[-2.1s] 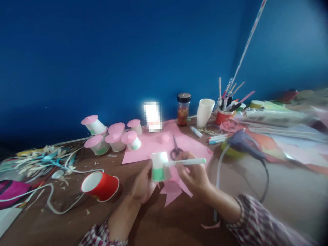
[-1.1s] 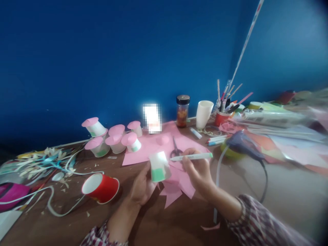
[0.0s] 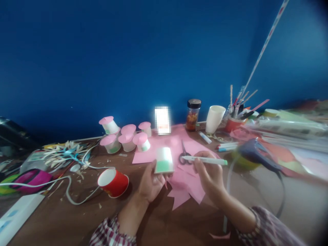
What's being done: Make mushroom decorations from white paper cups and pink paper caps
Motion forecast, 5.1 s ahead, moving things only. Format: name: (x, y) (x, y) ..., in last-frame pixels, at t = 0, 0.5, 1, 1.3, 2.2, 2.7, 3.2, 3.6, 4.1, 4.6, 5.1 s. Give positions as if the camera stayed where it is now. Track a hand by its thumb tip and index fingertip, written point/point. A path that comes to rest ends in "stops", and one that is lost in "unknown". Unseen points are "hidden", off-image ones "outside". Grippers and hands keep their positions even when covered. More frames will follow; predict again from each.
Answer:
white paper cup with green coloring: (164, 161) (154, 160) (150, 158) (146, 155) (167, 161) (171, 163) stops
white marker with green end: (204, 160) (201, 163) (185, 171) (187, 173) (197, 163) (196, 166) (191, 170) stops
left hand: (159, 160)/(165, 160) (151, 158)/(161, 154) (149, 161)/(157, 153) (143, 157)/(150, 151) (164, 162)/(165, 160) (169, 164)/(172, 162) stops
right hand: (196, 157)/(196, 161) (192, 160)/(188, 157) (177, 176)/(175, 166) (181, 175)/(177, 173) (190, 164)/(186, 159) (189, 165)/(188, 164) (185, 169)/(185, 166) stops

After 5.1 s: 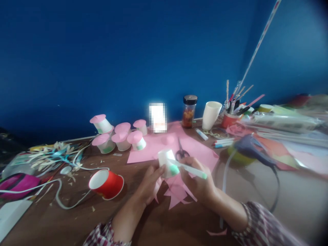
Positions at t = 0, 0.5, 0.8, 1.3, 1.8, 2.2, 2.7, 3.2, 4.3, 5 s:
left hand: (166, 164)/(169, 162) (167, 164)/(171, 162) (166, 164)/(169, 162) (167, 167)/(166, 161) (167, 167)/(166, 160) (167, 166)/(168, 158) (170, 169)/(169, 158) stops

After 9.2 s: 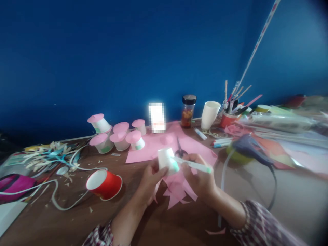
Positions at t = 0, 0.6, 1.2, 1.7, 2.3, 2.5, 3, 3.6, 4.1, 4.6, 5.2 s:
white paper cup with green coloring: (168, 161) (168, 162) (168, 162) (168, 161) (168, 161) (168, 161) (168, 161) (162, 156) (163, 155) (171, 150) (177, 149)
white marker with green end: (192, 164) (191, 165) (190, 166) (190, 167) (190, 168) (190, 167) (191, 166) (197, 163) (189, 164) (198, 158) (205, 157)
left hand: (168, 167)/(167, 156) (169, 167)/(167, 157) (169, 168)/(167, 157) (169, 167)/(167, 157) (169, 167)/(167, 158) (168, 167)/(166, 157) (167, 167)/(166, 156) (158, 160)/(161, 154) (155, 161)/(163, 157) (153, 159)/(155, 156) (141, 157)/(148, 156)
right hand: (185, 162)/(185, 161) (184, 162)/(183, 162) (184, 164)/(183, 164) (183, 165)/(183, 165) (182, 165)/(182, 166) (183, 165)/(183, 165) (184, 163)/(184, 164) (189, 160)/(186, 153) (178, 167)/(179, 166) (188, 162)/(189, 161) (193, 162)/(195, 161)

